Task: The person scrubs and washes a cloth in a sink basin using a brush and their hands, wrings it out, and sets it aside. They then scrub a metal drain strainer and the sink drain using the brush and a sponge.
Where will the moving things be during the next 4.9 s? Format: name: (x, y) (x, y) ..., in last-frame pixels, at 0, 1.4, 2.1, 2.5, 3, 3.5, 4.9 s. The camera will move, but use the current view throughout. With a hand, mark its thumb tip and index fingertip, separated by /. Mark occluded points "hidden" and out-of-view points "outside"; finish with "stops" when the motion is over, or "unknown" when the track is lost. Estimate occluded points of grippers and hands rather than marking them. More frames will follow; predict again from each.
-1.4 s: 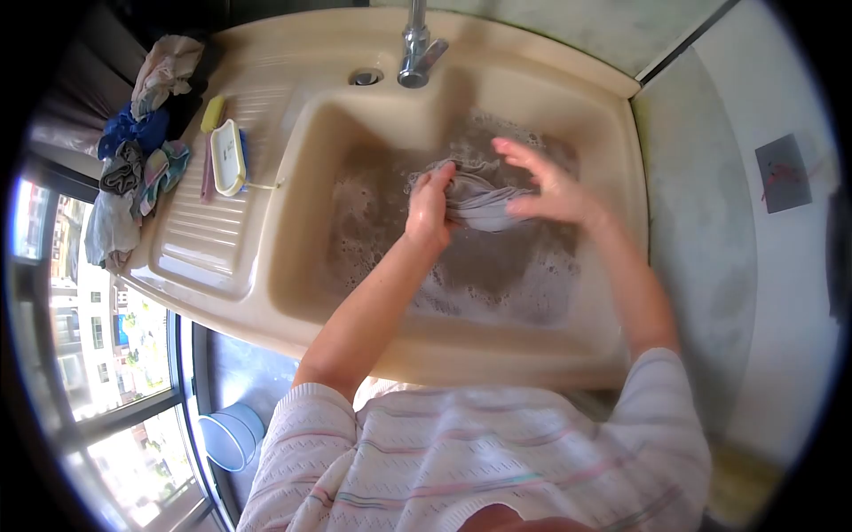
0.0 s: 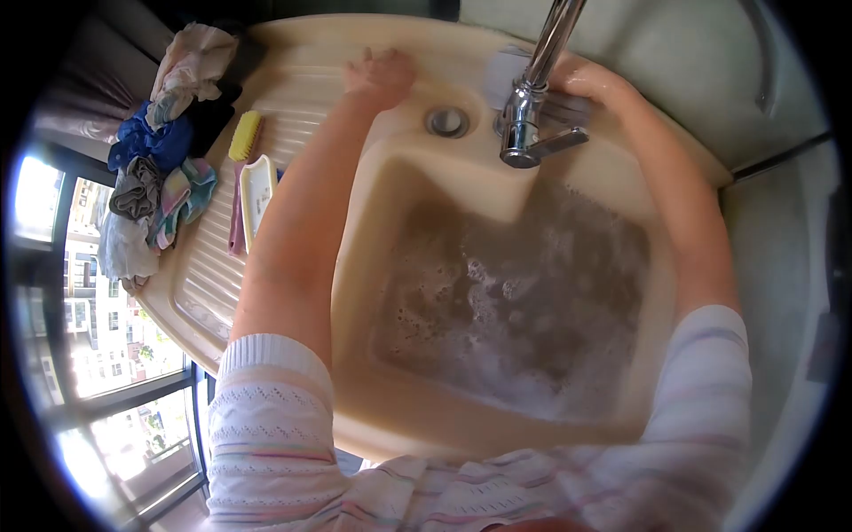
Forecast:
grey cloth: (532, 88) (580, 85) (587, 115) (705, 210) (700, 205) (698, 188) (661, 416)
left hand: (406, 75)/(400, 60) (408, 81)/(407, 78) (390, 79)/(393, 62) (399, 74)/(401, 50) (390, 82)/(395, 59) (392, 72)/(390, 48) (402, 57)/(403, 38)
right hand: (521, 85)/(521, 65) (590, 73)/(588, 44) (599, 129)/(597, 94) (708, 215)/(721, 203) (700, 215)/(711, 198) (694, 188)/(704, 179) (669, 426)/(687, 421)

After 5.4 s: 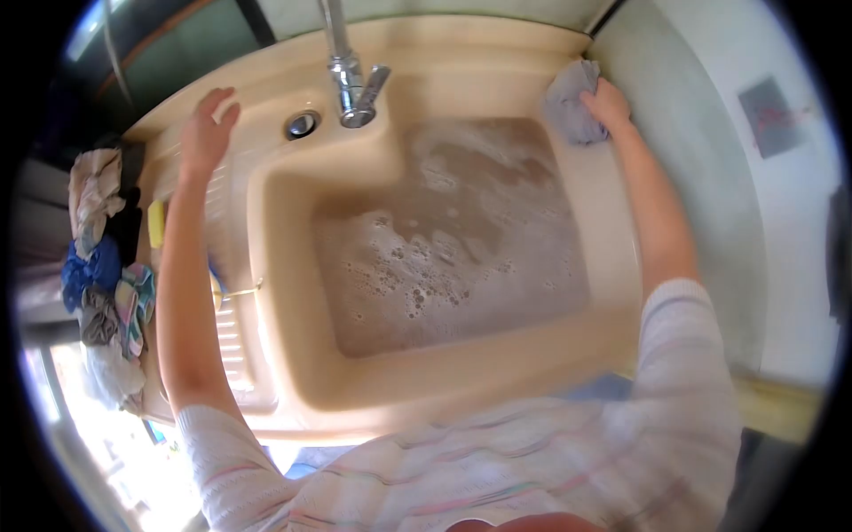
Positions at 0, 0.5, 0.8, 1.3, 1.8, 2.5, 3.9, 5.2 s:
grey cloth: (572, 102) (416, 66) (414, 118) (454, 229) (462, 227) (457, 215) (446, 239) (456, 223)
left hand: (232, 106)/(228, 90) (345, 288)/(346, 262) (365, 308)/(362, 285) (419, 242)/(419, 229) (433, 244)/(427, 229) (412, 214)/(398, 202) (405, 272)/(403, 251) (415, 217)/(448, 203)
right hand: (585, 95)/(596, 87) (399, 58)/(389, 42) (409, 98)/(390, 82) (482, 212)/(449, 194) (501, 224)/(500, 216) (500, 207)/(504, 185) (483, 234)/(483, 220) (453, 171)/(434, 176)

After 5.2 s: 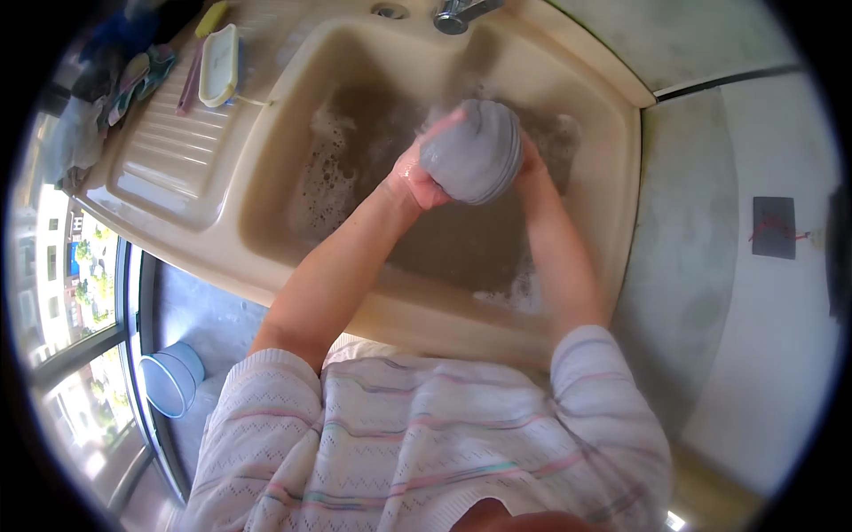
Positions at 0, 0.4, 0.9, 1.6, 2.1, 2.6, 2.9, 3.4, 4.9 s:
grey cloth: (473, 152) (490, 147) (470, 164) (489, 158) (523, 183) (478, 213) (455, 188) (437, 178) (207, 156)
left hand: (455, 111)/(483, 123) (469, 121)/(497, 116) (493, 194)/(490, 177) (478, 151)/(466, 144) (524, 230)/(539, 212) (517, 268)/(515, 264) (508, 232)/(516, 227) (496, 205)/(504, 196) (199, 126)/(193, 103)
right hand: (491, 116)/(471, 114) (553, 118)/(498, 86) (456, 130)/(459, 123) (508, 124)/(519, 122) (494, 149)/(488, 156) (450, 228)/(470, 218) (427, 161)/(439, 172) (440, 184)/(445, 179) (518, 108)/(494, 102)

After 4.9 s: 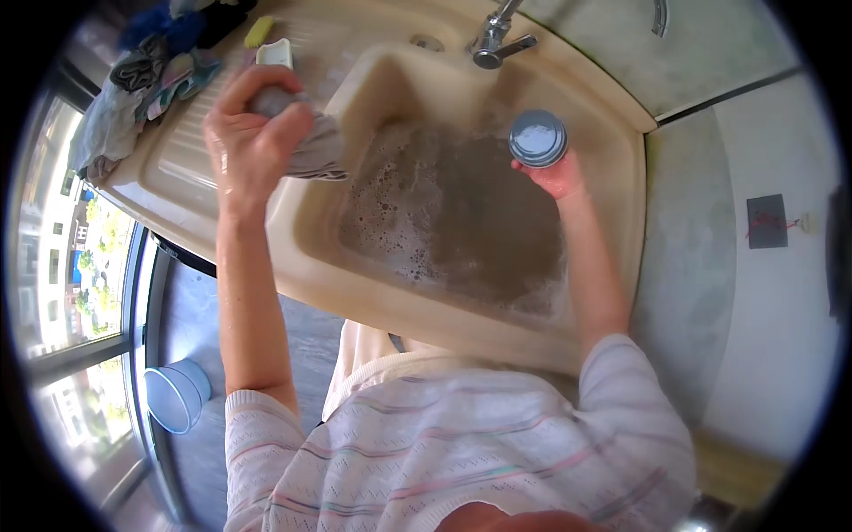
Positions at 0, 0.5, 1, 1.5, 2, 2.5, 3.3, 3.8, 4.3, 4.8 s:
grey cloth: (304, 138) (248, 195) (244, 191) (254, 189) (269, 189) (274, 191) (270, 167) stops
round metal drain stopper: (537, 138) (405, 37) stops
perforated metal drain strainer: hidden hidden hidden hidden hidden (478, 195) (487, 190) (435, 195) (437, 195) (432, 202)
white scrub brush with blue bristles: (274, 56) (274, 56) (274, 56) (274, 56) (274, 56) (274, 56) (274, 56) (274, 56) (450, 134) (458, 184)
left hand: (298, 109)/(294, 86) (300, 148)/(292, 135) (301, 141)/(292, 132) (304, 137)/(293, 132) (305, 135)/(294, 130) (309, 129)/(294, 126) (469, 182)/(470, 181) (438, 188)/(435, 183) (442, 176)/(441, 176) (439, 173)/(441, 179)
right hand: (550, 134)/(530, 129) (404, 34)/(412, 30) (407, 54)/(413, 43) (476, 196)/(486, 188) (467, 233)/(470, 228) (488, 179)/(483, 184) (486, 163)/(477, 165) (339, 65)/(361, 56) (451, 146)/(451, 102) (455, 187)/(457, 165)

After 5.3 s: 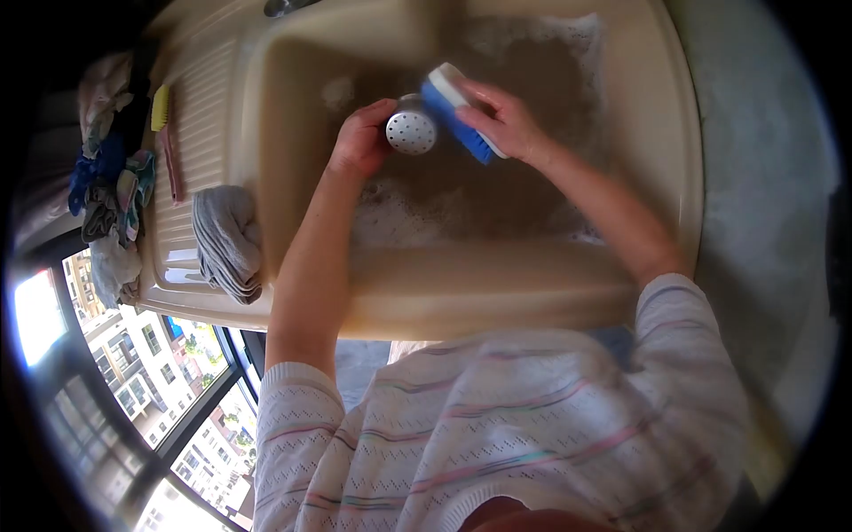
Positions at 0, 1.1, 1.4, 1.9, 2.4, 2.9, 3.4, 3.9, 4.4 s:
perforated metal drain strainer: (411, 129) (405, 120) (426, 137) (427, 138) (385, 119) (398, 141) (398, 136) (391, 131) (388, 123)
white scrub brush with blue bristles: (462, 112) (449, 97) (412, 72) (432, 78) (465, 132) (425, 115) (443, 118) (442, 136) (433, 129)
left hand: (390, 101)/(401, 102) (386, 89)/(402, 89) (412, 99)/(423, 100) (412, 103)/(423, 104) (364, 91)/(375, 91) (381, 115)/(393, 116) (383, 109)/(393, 111) (369, 114)/(384, 110) (368, 104)/(382, 102)
right hand: (459, 112)/(452, 78) (444, 97)/(436, 69) (410, 75)/(402, 47) (430, 85)/(424, 57) (461, 133)/(452, 110) (419, 113)/(416, 90) (435, 122)/(422, 101) (432, 122)/(426, 107) (421, 117)/(419, 104)

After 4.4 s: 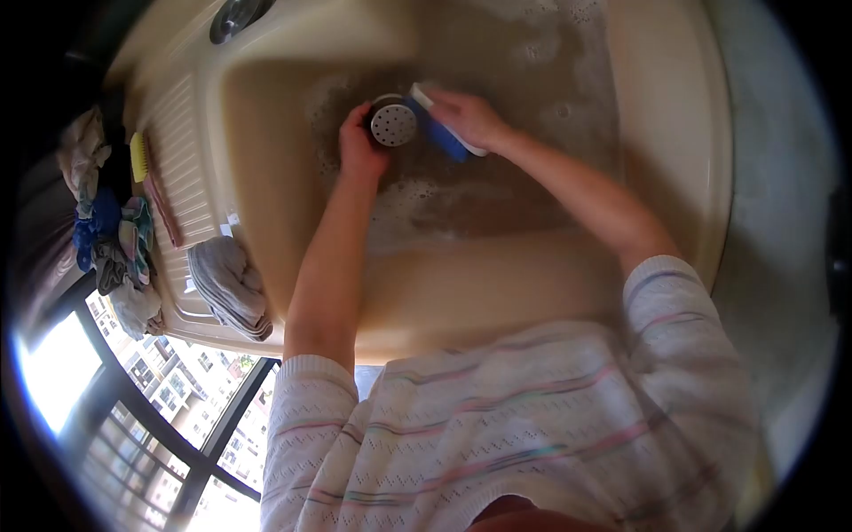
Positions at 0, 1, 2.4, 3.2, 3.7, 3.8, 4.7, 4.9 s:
perforated metal drain strainer: (393, 122) (416, 144) (384, 102) (427, 139) (389, 117) (386, 121) (390, 118) (398, 107)
white scrub brush with blue bristles: (446, 122) (423, 109) (440, 93) (439, 99) (461, 157) (467, 129) (421, 125) (429, 97)
left hand: (366, 104)/(383, 98) (405, 114)/(415, 111) (365, 96)/(388, 81) (410, 113)/(419, 110) (370, 103)/(382, 94) (367, 111)/(379, 100) (369, 121)/(381, 108) (374, 111)/(382, 97)
right hand: (430, 112)/(426, 94) (419, 110)/(403, 87) (429, 82)/(423, 58) (431, 89)/(425, 72) (456, 164)/(444, 144) (456, 122)/(449, 109) (423, 103)/(425, 90) (433, 75)/(436, 64)

